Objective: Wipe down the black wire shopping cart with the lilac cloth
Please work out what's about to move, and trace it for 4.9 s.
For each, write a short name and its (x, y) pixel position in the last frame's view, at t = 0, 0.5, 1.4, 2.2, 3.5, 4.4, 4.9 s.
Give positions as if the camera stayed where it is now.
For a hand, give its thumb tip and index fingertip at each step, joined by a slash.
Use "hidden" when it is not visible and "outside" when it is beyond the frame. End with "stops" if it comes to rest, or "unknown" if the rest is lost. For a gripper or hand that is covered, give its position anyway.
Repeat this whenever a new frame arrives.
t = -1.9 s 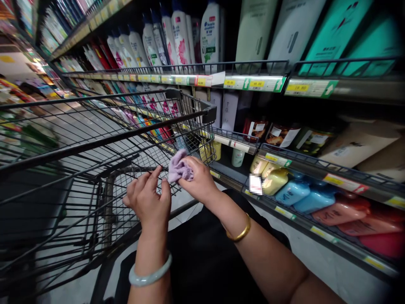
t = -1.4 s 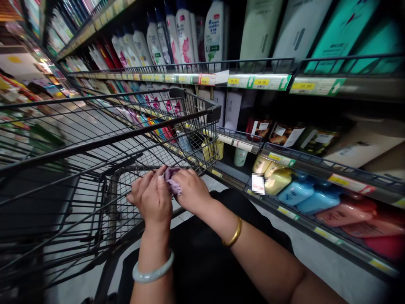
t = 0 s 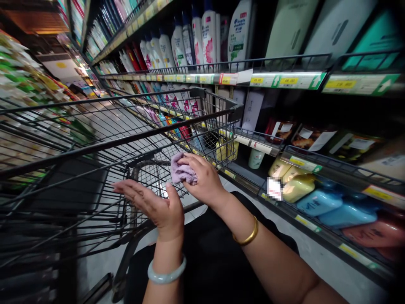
lilac cloth: (182, 170) (172, 175) (185, 175) (192, 163) (188, 172) (166, 199) (177, 184)
black wire shopping cart: (127, 165) (124, 166) (75, 166) (101, 145) (103, 151) stops
left hand: (169, 184)/(125, 178) (167, 182)/(128, 171) (166, 184)/(135, 170) (177, 183)/(146, 173) (160, 189)/(130, 182) (151, 188)/(137, 183) (147, 189)/(134, 186)
right hand: (184, 178)/(176, 163) (175, 182)/(168, 171) (191, 182)/(188, 175) (197, 169)/(197, 160) (184, 179)/(182, 170) (170, 195)/(166, 186) (176, 190)/(174, 180)

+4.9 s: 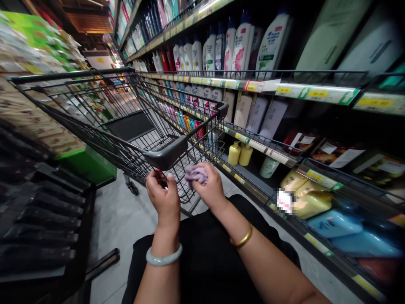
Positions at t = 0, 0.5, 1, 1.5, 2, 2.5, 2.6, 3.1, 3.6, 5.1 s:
lilac cloth: (196, 175) (204, 169) (187, 181) (195, 177) (197, 176) (205, 169) (187, 182) (181, 179) (194, 170) (170, 181)
left hand: (170, 174)/(159, 170) (170, 173)/(161, 175) (171, 174)/(161, 174) (171, 174)/(161, 174) (170, 174)/(160, 174) (164, 178)/(154, 176) (161, 179)/(150, 177) (158, 187)/(136, 181) (159, 180)/(147, 181) (159, 158)/(146, 142)
right hand: (194, 180)/(194, 171) (199, 175)/(199, 166) (190, 181)/(188, 172) (193, 182)/(193, 173) (192, 183)/(192, 173) (201, 176)/(201, 167) (191, 182)/(188, 173) (185, 180)/(182, 171) (193, 175)/(190, 167) (170, 175)/(168, 166)

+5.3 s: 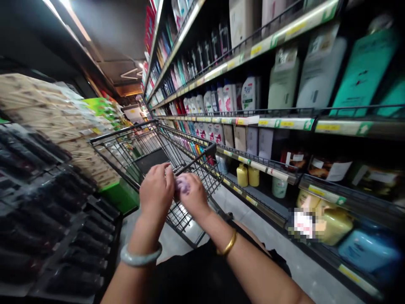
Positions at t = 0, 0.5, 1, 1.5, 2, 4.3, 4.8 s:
lilac cloth: (182, 184) (178, 177) (168, 190) (145, 179) (146, 192) (164, 214) (170, 211)
black wire shopping cart: (165, 169) (153, 181) (148, 186) (143, 191) (139, 190) (149, 194) (145, 198)
left hand: (171, 170)/(170, 169) (170, 180)/(167, 186) (152, 190)/(152, 195) (133, 197)/(133, 204) (136, 198)/(133, 204) (143, 197)/(140, 221) (141, 201)/(135, 227)
right hand: (180, 189)/(178, 181) (173, 176)/(177, 176) (148, 185)/(154, 180) (131, 168)/(134, 171) (129, 187)/(141, 188) (150, 216)/(154, 212) unknown

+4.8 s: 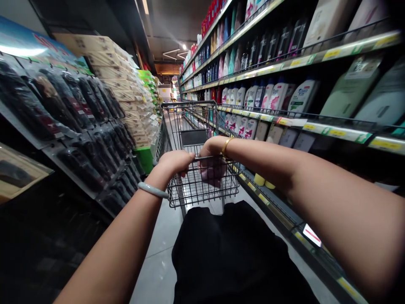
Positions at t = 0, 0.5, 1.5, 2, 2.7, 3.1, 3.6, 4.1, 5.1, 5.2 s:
lilac cloth: (214, 170) (218, 169) (221, 164) (210, 146) (221, 155) (228, 167) (230, 156) (228, 164) (226, 167) (229, 165)
black wire shopping cart: (197, 155) (197, 156) (194, 154) (189, 152) (193, 151) stops
left hand: (195, 156)/(187, 172) (189, 158)/(184, 174) (175, 157)/(169, 169) (198, 150)/(194, 157) (216, 159)/(206, 163) (211, 149)/(201, 161) (209, 151)/(200, 162) stops

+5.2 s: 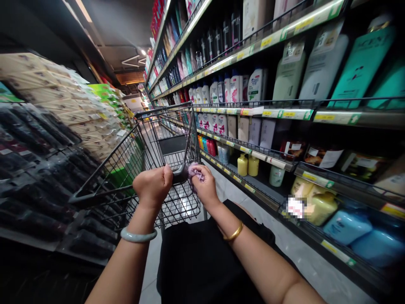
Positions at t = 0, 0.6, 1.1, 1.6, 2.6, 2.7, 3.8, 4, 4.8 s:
lilac cloth: (195, 172) (187, 160) (182, 168) (179, 178) (164, 183) (170, 181) (153, 185) (179, 175) (123, 164)
black wire shopping cart: (154, 167) (160, 158) (166, 156) (163, 157) (161, 160) (161, 161) (168, 163) (170, 162) (157, 168)
left hand: (166, 166)/(164, 180) (163, 163)/(158, 180) (176, 155)/(169, 166) (165, 159)/(156, 170) (146, 173)/(136, 183) (144, 175)/(135, 184) (133, 186)/(126, 194) (133, 188)/(123, 195) (128, 182)/(128, 200)
right hand: (194, 174)/(190, 169) (188, 164)/(184, 158) (181, 173)/(178, 166) (178, 183)/(174, 177) (167, 185)/(162, 179) (170, 184)/(164, 178) (162, 185)/(156, 182) (178, 176)/(174, 170) (125, 168)/(120, 167)

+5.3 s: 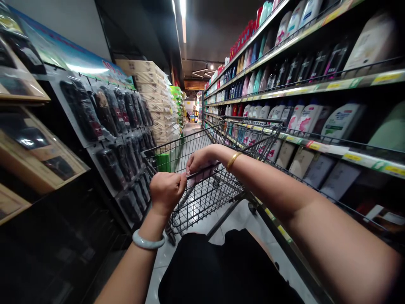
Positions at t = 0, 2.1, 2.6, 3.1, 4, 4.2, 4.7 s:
lilac cloth: (200, 172) (223, 163) (223, 160) (238, 156) (240, 163) (244, 162) (256, 153)
black wire shopping cart: (209, 169) (218, 171) (212, 171) (211, 174) (218, 173) stops
left hand: (185, 173)/(179, 188) (200, 161)/(197, 171) (192, 160)/(187, 169) (184, 157)/(177, 172) (226, 152)/(214, 171) stops
right hand: (193, 174)/(192, 178) (214, 164)/(218, 163) (217, 158)/(218, 162) (227, 157)/(231, 159) (229, 161)/(231, 162) (234, 165)/(234, 162) (251, 154)/(248, 151)

